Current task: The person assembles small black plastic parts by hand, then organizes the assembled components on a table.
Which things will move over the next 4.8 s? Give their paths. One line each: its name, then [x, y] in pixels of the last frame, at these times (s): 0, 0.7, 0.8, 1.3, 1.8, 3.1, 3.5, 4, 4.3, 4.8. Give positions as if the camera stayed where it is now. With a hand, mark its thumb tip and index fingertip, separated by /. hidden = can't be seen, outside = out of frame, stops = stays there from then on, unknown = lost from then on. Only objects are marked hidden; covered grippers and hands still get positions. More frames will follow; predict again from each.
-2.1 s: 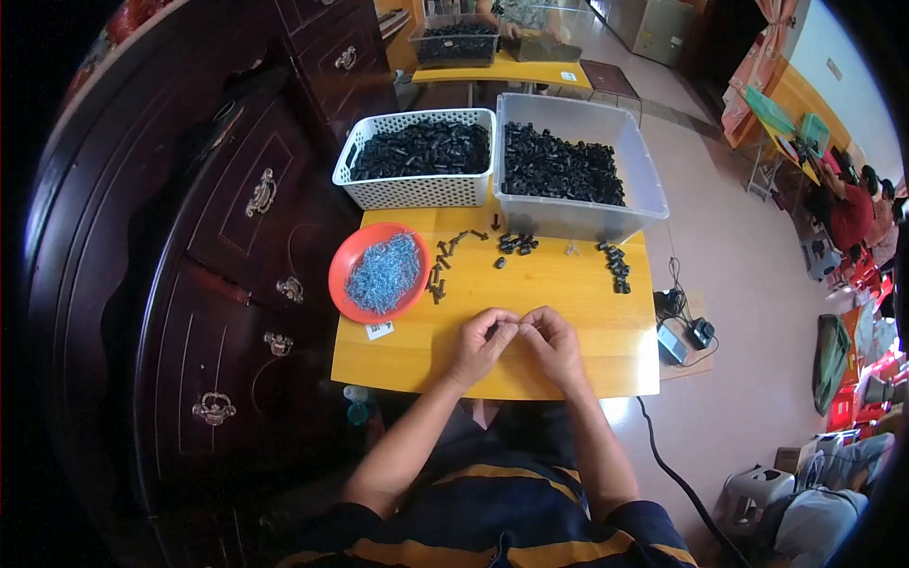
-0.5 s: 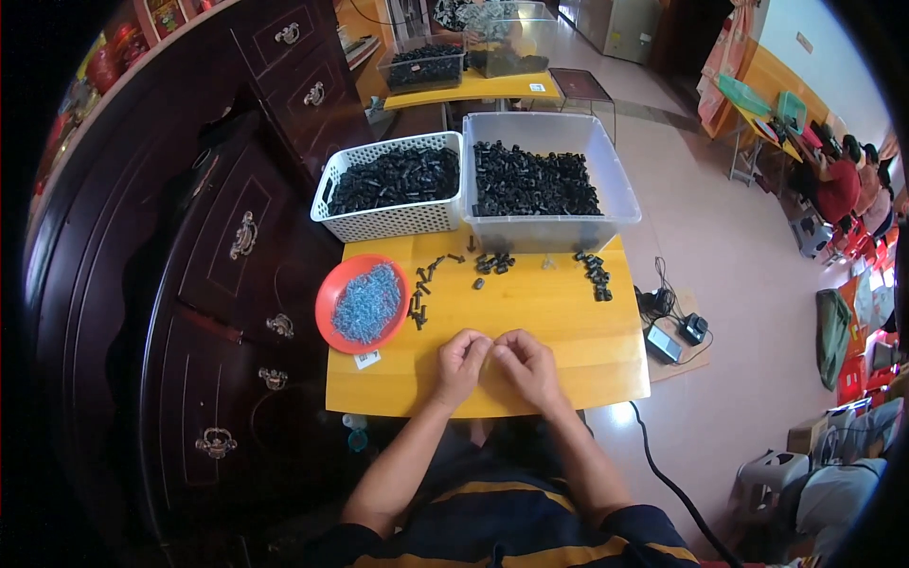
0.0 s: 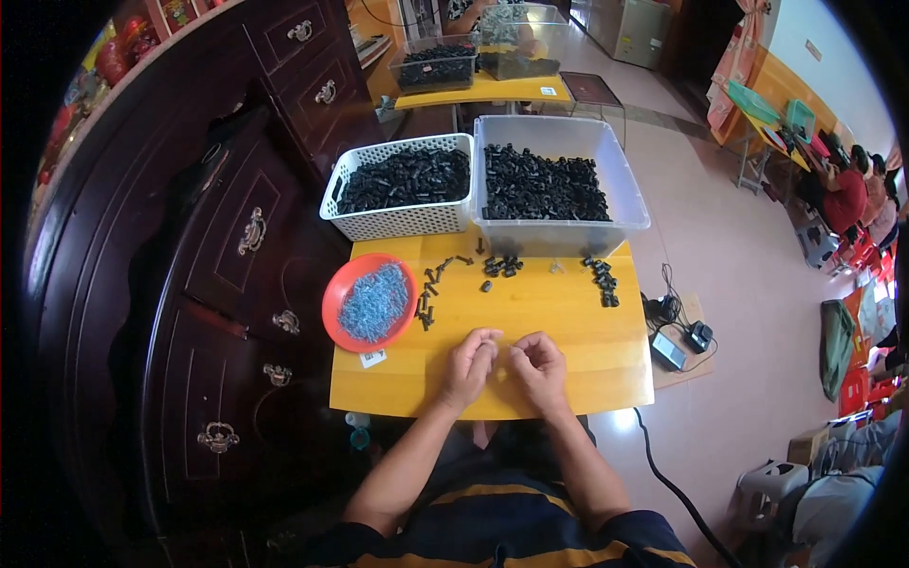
small black plastic cap: hidden hidden hidden hidden hidden [522, 311] [502, 337] [500, 340] stops
left hand: [492, 348]/[500, 342] [489, 343]/[488, 337] [489, 344]/[489, 338] [486, 343]/[489, 336] [488, 346]/[491, 338] [469, 337]/[474, 329] [478, 339]/[481, 332] [486, 343]/[487, 337] stops
right hand: [512, 351]/[516, 352] [515, 352]/[519, 348] [514, 352]/[518, 348] [506, 351]/[505, 348] [503, 346]/[508, 346] [526, 304]/[522, 308] [510, 333]/[506, 334] [505, 338]/[504, 339] stops

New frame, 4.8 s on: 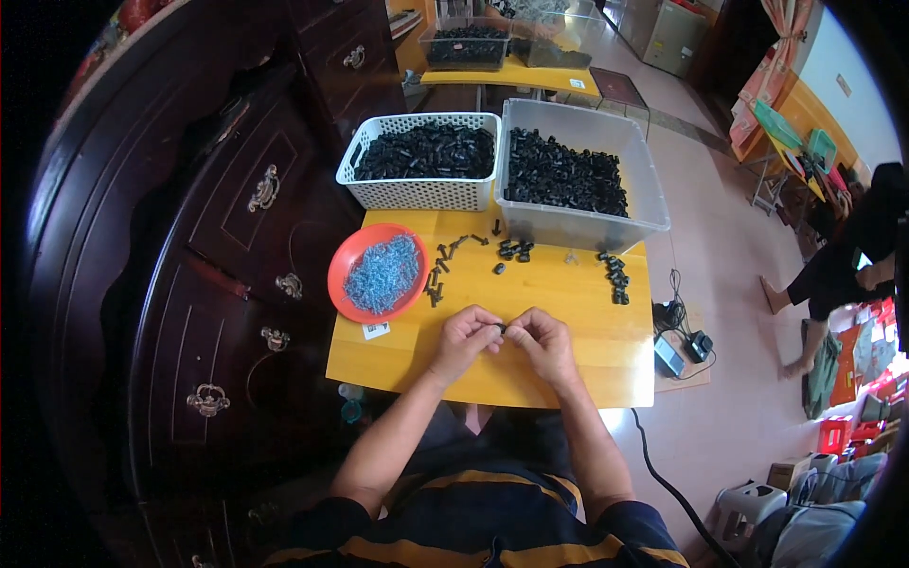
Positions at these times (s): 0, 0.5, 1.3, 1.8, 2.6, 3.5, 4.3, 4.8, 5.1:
left hand: [496, 330]/[496, 325] [500, 328]/[501, 325] [505, 335]/[504, 314] [507, 334]/[504, 318] [504, 329]/[499, 305] [501, 330]/[503, 319] [501, 328]/[502, 317] [503, 332]/[503, 326] [502, 331]/[502, 326]
right hand: [511, 329]/[514, 331] [512, 328]/[512, 330] [521, 319]/[508, 326] [528, 318]/[514, 321] [481, 184]/[490, 161] [529, 268]/[532, 260] [527, 288]/[532, 287] [558, 297]/[557, 294] [604, 269]/[601, 263]

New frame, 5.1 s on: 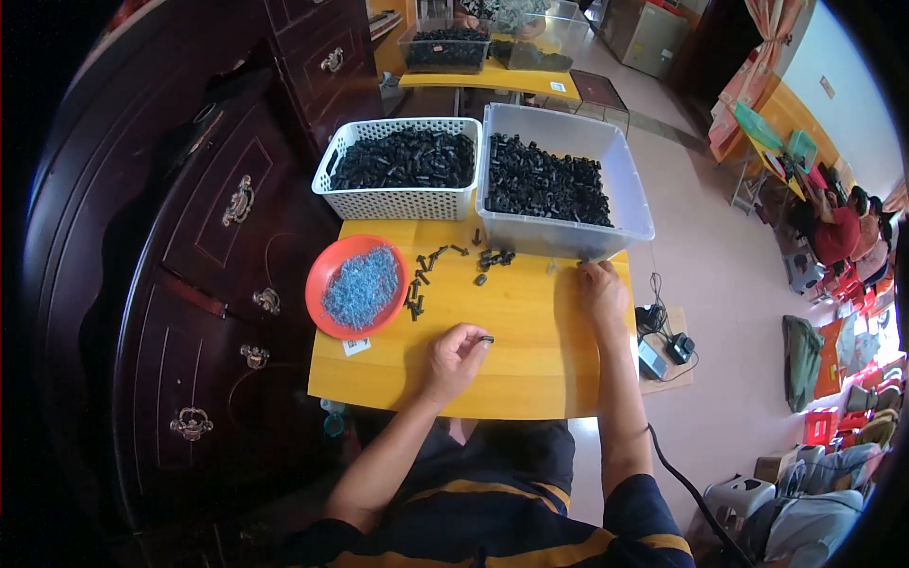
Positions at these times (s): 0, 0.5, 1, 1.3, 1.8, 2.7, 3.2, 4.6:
black plastic tube part: [487, 339] [488, 338] [485, 339] [483, 338] [474, 331] [465, 331] [459, 327] [446, 319]
left hand: [485, 343]/[485, 338] [486, 343]/[486, 338] [484, 344]/[485, 339] [483, 344]/[483, 337] [471, 335]/[472, 328] [460, 333]/[463, 325] [456, 331]/[458, 326] [440, 324]/[443, 315]
right hand: [585, 276]/[583, 271] [577, 274]/[582, 273] [587, 276]/[587, 271] [581, 275]/[583, 271] [523, 313]/[524, 309] [480, 336]/[484, 331] [471, 332]/[473, 334] [519, 281]/[522, 280]

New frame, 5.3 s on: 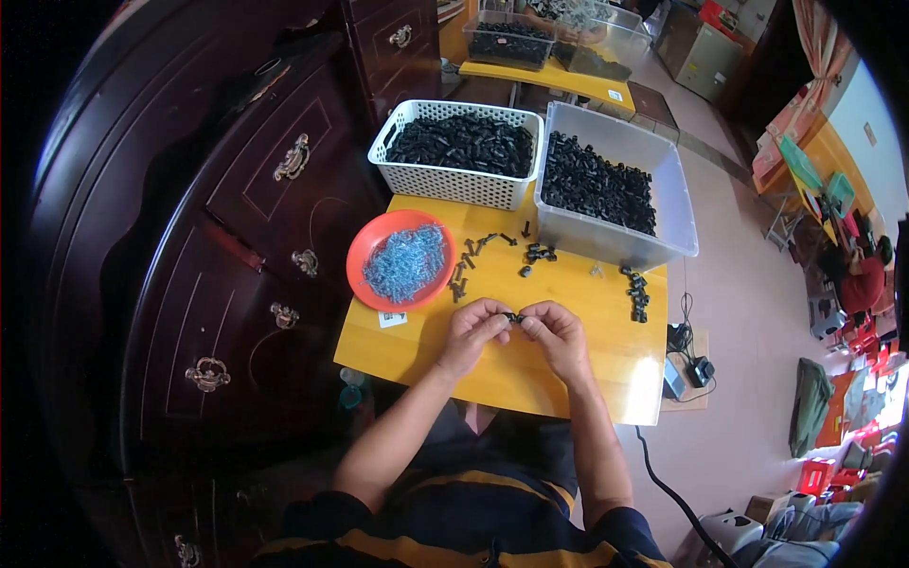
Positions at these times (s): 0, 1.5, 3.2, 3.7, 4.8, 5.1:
black plastic tube part: [510, 317] [511, 319] [522, 327] [521, 326] [522, 244] hidden
left hand: [502, 318]/[508, 314] [506, 322]/[510, 318] [518, 334]/[523, 321] stops
right hand: [526, 321]/[523, 317] [534, 320]/[532, 316] [524, 335]/[524, 334] [542, 318]/[526, 325] [526, 248]/[522, 254] [550, 189]/[561, 165]

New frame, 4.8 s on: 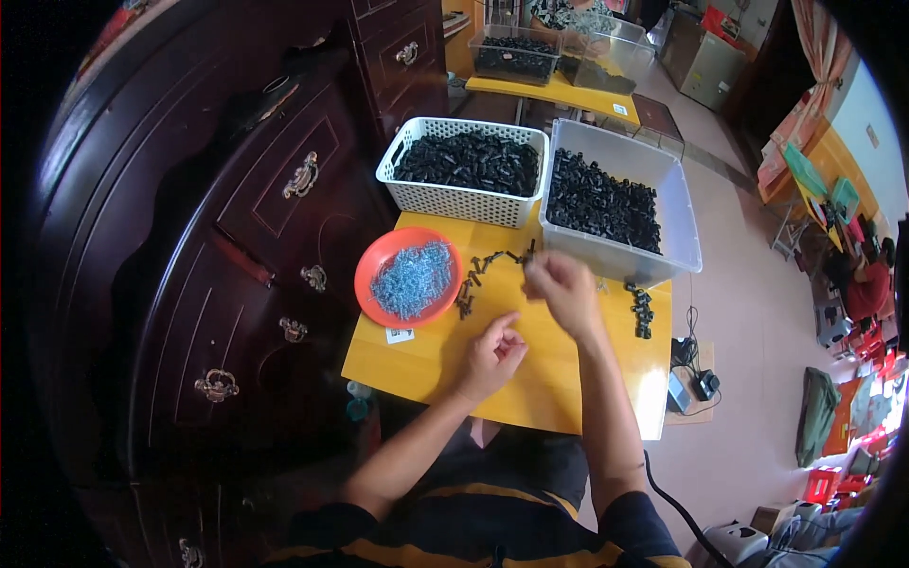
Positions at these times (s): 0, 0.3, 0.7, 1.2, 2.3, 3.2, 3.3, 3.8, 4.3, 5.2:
black plastic tube part: [532, 288] [532, 288] [532, 288] [532, 288] hidden [522, 342] [522, 340] [515, 332] [523, 339] [506, 329]
left hand: [525, 346]/[520, 320] [524, 346]/[525, 331] [524, 347]/[527, 335] [524, 346]/[526, 335] [526, 347]/[526, 338] [522, 346]/[522, 341] [521, 346]/[521, 339] [511, 337]/[517, 327] [521, 345]/[524, 336] [503, 333]/[506, 328]
right hand: [532, 265]/[529, 271] [556, 207]/[567, 183] [580, 287]/[580, 276] [569, 296]/[570, 291] [530, 337]/[530, 343] [615, 306]/[619, 307] [608, 315]/[610, 315] [536, 342]/[535, 339] [535, 342]/[537, 342] [569, 302]/[575, 288]

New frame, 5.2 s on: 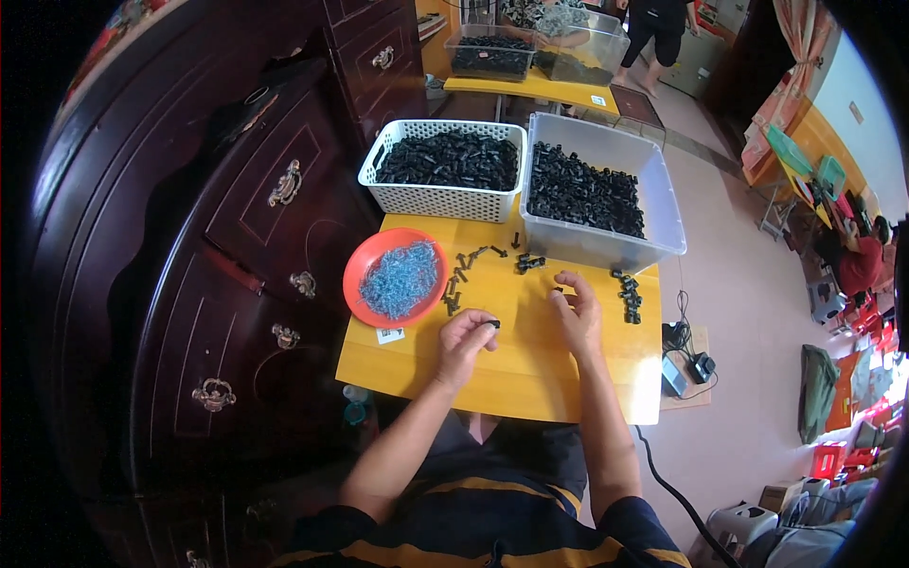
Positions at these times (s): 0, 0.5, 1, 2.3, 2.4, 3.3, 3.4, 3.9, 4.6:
black plastic tube part: [493, 324] [487, 318] [488, 319] [510, 337] [510, 337] [515, 330] [512, 335] [507, 335] [519, 326]
small black plastic cap: [558, 290] [534, 309] [507, 331] [516, 338] [517, 339] hidden hidden hidden hidden
left hand: [491, 327]/[493, 322] [482, 324]/[485, 316] [479, 323]/[485, 317] [505, 341]/[509, 335] [506, 341]/[510, 335] [519, 347]/[517, 319] [515, 344]/[515, 320] [515, 342]/[510, 329] [519, 346]/[514, 320]
right hand: [554, 293]/[559, 279] [559, 291]/[562, 287] [510, 335]/[509, 332] [521, 339]/[526, 339] [521, 339]/[526, 339] [522, 336]/[517, 342] [521, 337]/[516, 343] [545, 323]/[527, 327] [521, 331]/[522, 337]

